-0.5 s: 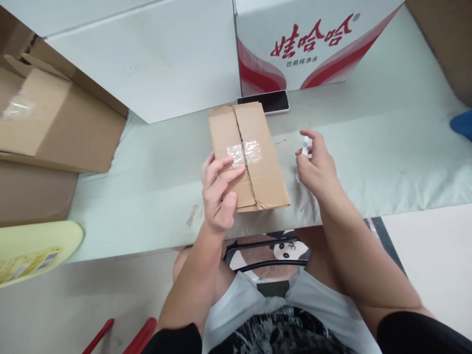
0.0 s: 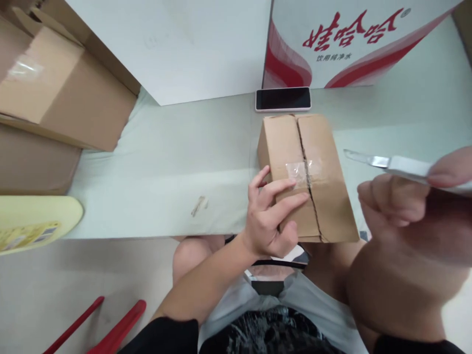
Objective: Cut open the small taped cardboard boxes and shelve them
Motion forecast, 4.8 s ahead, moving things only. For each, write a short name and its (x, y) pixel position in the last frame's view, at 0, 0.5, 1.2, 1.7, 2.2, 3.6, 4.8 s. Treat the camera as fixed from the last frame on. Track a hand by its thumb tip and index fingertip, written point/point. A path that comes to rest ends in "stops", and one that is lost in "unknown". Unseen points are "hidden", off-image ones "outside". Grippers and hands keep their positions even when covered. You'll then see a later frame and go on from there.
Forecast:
small taped cardboard box: (306, 177) (300, 174) (301, 174) (306, 174) (300, 167) (260, 136) (257, 128)
white utility knife: (342, 176) (391, 217) (377, 220) (409, 226) hidden (350, 168) (320, 174)
left hand: (291, 221)/(308, 199) (289, 220)/(307, 197) (288, 220)/(306, 197) (288, 218)/(307, 199) (271, 203)/(284, 183) (240, 189)/(240, 151) (252, 168)/(242, 163)

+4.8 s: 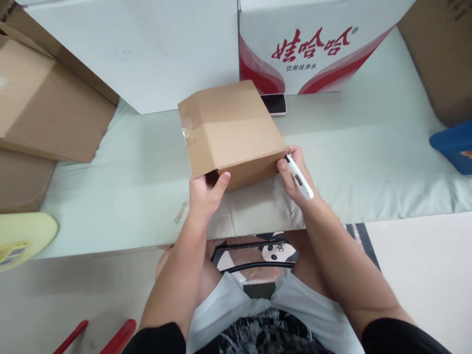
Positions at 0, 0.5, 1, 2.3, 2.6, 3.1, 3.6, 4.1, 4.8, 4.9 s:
small taped cardboard box: (232, 135) (229, 130) (234, 131) (240, 130) (239, 130) (239, 131) (239, 130) (242, 133) (248, 131) (248, 131)
white utility knife: (299, 175) (303, 168) (299, 173) (305, 172) (305, 171) (306, 171) (305, 172) (306, 172) (306, 167) (306, 166)
left hand: (229, 173)/(222, 169) (216, 165)/(192, 156) (215, 167)/(194, 161) (216, 165)/(200, 163) (216, 165)/(201, 162) (216, 163)/(200, 162) (216, 163)/(201, 163) (217, 164)/(203, 164) (223, 163)/(202, 182) (223, 163)/(202, 182)
right hand: (280, 160)/(281, 157) (288, 153)/(289, 153) (282, 161)/(283, 155) (287, 155)/(294, 154) (286, 155)/(293, 153) (286, 156)/(293, 153) (286, 156)/(292, 153) (287, 156)/(294, 154) (295, 154)/(302, 147) (294, 153)/(301, 147)

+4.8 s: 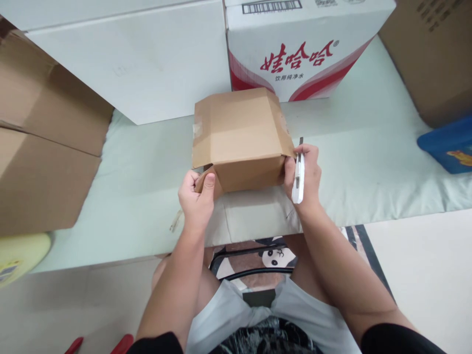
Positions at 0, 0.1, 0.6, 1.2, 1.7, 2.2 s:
small taped cardboard box: (240, 140) (240, 140) (238, 140) (241, 147) (246, 147) (244, 155)
white utility knife: (299, 172) (299, 171) (317, 173) (320, 168) (324, 169) (330, 168)
left hand: (216, 173)/(196, 191) (215, 173)/(197, 191) (203, 171)/(191, 193) (203, 200)/(204, 204) (194, 174)/(190, 201) (195, 166)/(185, 196)
right hand: (288, 160)/(294, 153) (287, 159)/(293, 153) (302, 154)/(294, 153) (296, 154)/(310, 155) (301, 159)/(314, 156) (305, 156)/(317, 157)

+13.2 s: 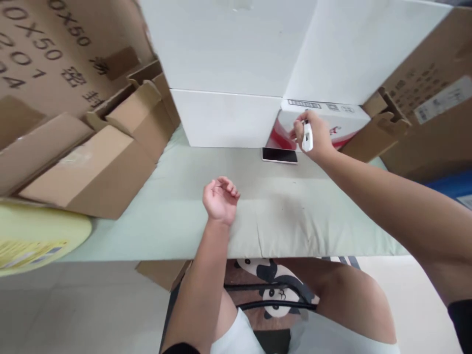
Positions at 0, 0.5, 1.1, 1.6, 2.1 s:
white utility knife: (307, 134) (92, 178) (178, 176) (310, 246) (352, 248)
small taped cardboard box: (92, 172) (63, 184) (147, 192) (266, 234) (274, 223)
left hand: (215, 180)/(224, 184) (191, 190)/(192, 199) (147, 347)/(155, 351) (240, 199)/(226, 206) (244, 190)/(231, 166)
right hand: (293, 125)/(294, 127) (94, 176)/(78, 177) (177, 182)/(172, 184) (295, 238)/(305, 249) (337, 282)/(335, 242)

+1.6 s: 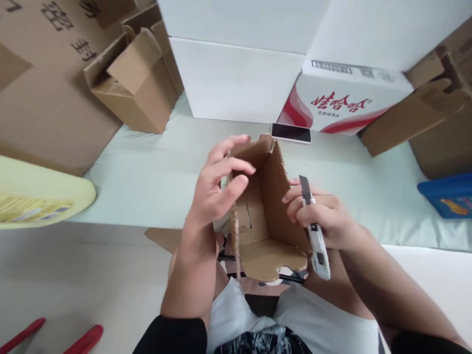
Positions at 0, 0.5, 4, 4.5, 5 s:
white utility knife: (314, 228) (363, 234) (327, 191) (336, 191) (366, 210)
small taped cardboard box: (265, 211) (274, 202) (284, 187) (287, 183) (298, 186)
left hand: (240, 172)/(223, 178) (246, 163)/(233, 134) (272, 172)/(268, 177) (282, 186)/(287, 178) (294, 197)/(299, 184)
right hand: (297, 219)/(308, 231) (340, 267)/(343, 227) (310, 181)/(322, 179) (319, 173)/(328, 179) (328, 192)/(331, 189)

